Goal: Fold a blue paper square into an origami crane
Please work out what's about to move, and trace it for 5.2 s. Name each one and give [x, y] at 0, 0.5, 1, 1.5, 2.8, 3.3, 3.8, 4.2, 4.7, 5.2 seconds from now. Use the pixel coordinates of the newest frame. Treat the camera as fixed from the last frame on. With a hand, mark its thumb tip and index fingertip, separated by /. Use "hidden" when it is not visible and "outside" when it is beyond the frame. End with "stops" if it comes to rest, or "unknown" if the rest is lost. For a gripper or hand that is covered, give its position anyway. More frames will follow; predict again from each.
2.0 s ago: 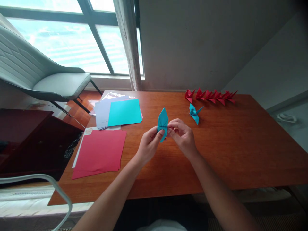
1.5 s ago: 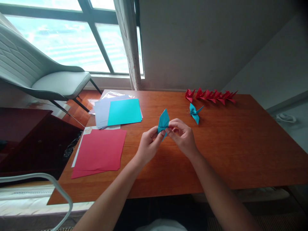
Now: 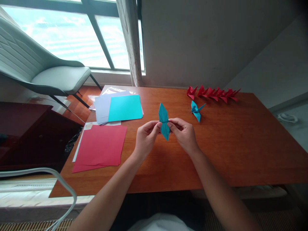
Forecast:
partly folded blue paper crane: [164, 122] [164, 123] [164, 123] [164, 124] [164, 123] [165, 124] [166, 124] [165, 124] [166, 131] [166, 123]
left hand: [164, 124]/[165, 125] [165, 124]/[165, 126] [166, 126]/[165, 126] [166, 128]/[165, 128] [166, 126]/[167, 129] [167, 127]/[166, 129] [168, 127]/[169, 129] [168, 126]/[168, 131] [168, 131]/[167, 135] [166, 126]/[168, 128]
right hand: [167, 124]/[166, 123] [167, 124]/[166, 123] [166, 125]/[165, 122] [166, 125]/[165, 124] [169, 122]/[167, 127] [167, 125]/[167, 126] [169, 122]/[169, 126] [168, 124]/[168, 128] [166, 130]/[167, 134] [171, 122]/[169, 128]

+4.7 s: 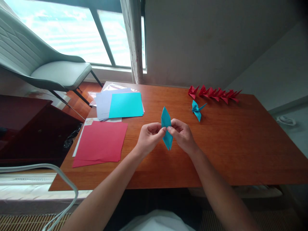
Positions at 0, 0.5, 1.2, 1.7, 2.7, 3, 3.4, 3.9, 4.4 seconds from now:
partly folded blue paper crane: [167, 128] [167, 120] [169, 122] [168, 125] [163, 122] [164, 121] [165, 121] [165, 123] [166, 124]
left hand: [169, 128]/[168, 133] [167, 123]/[169, 126] [172, 127]/[170, 131] [169, 126]/[172, 131] [165, 122]/[167, 124] [167, 124]/[168, 122] [167, 124]/[168, 123] [165, 124]/[167, 121] [165, 125]/[166, 122]
right hand: [167, 127]/[168, 132] [173, 120]/[170, 126] [168, 123]/[169, 121] [168, 123]/[168, 120] [167, 123]/[165, 123] [168, 122]/[167, 121] stops

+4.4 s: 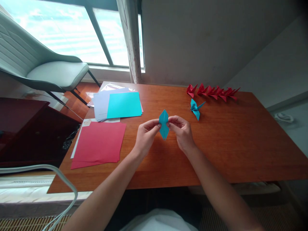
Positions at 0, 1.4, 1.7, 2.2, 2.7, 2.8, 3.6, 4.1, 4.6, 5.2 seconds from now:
partly folded blue paper crane: [164, 124] [164, 127] [164, 127] [165, 127] [165, 127] [165, 128] [164, 129] [163, 131] [161, 132] [161, 128]
left hand: [163, 125]/[164, 121] [166, 124]/[164, 121] [166, 125]/[165, 122] [165, 123]/[166, 122] [164, 123]/[165, 122] [164, 123]/[165, 122] [164, 124]/[164, 125] [166, 125]/[165, 126] [164, 123]/[163, 128] [165, 123]/[163, 129]

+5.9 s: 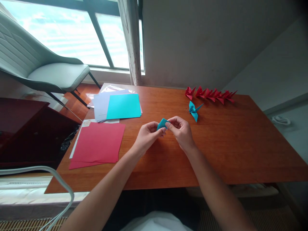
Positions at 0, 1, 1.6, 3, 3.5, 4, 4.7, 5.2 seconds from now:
partly folded blue paper crane: [162, 124] [165, 129] [164, 129] [163, 125] [160, 120] stops
left hand: [169, 129]/[165, 131] [166, 127]/[164, 134] [172, 136]/[166, 136] [163, 126]/[164, 125] [165, 127]/[164, 124] [161, 126]/[163, 125] stops

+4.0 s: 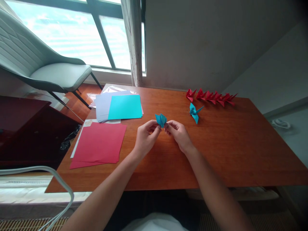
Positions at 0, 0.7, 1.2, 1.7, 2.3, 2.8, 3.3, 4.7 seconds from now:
right hand: [164, 123]/[164, 129] [165, 123]/[165, 124] [166, 122]/[165, 123] [166, 122]/[166, 122] [167, 122]/[166, 121] [166, 123]/[167, 122] [166, 124]/[165, 123] [160, 128]/[161, 124]

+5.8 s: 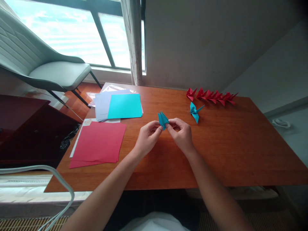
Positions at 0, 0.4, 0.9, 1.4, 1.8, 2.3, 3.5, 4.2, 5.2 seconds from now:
partly folded blue paper crane: [163, 121] [163, 119] [164, 123] [166, 124] [167, 125] [166, 125] [169, 131] [166, 131] [165, 123]
left hand: [166, 127]/[167, 128] [168, 127]/[164, 128] [164, 125]/[162, 127] [168, 128]/[164, 130] [170, 131]/[165, 132] [170, 131]/[165, 132] [172, 135]/[170, 136] [173, 135]/[170, 137] [167, 126]/[165, 130]
right hand: [166, 125]/[164, 125] [165, 124]/[164, 124] [161, 130]/[161, 129] [165, 126]/[166, 126] [167, 124]/[167, 123] [165, 125]/[165, 126] [170, 120]/[170, 125] [167, 123]/[166, 123] [165, 122]/[165, 126]

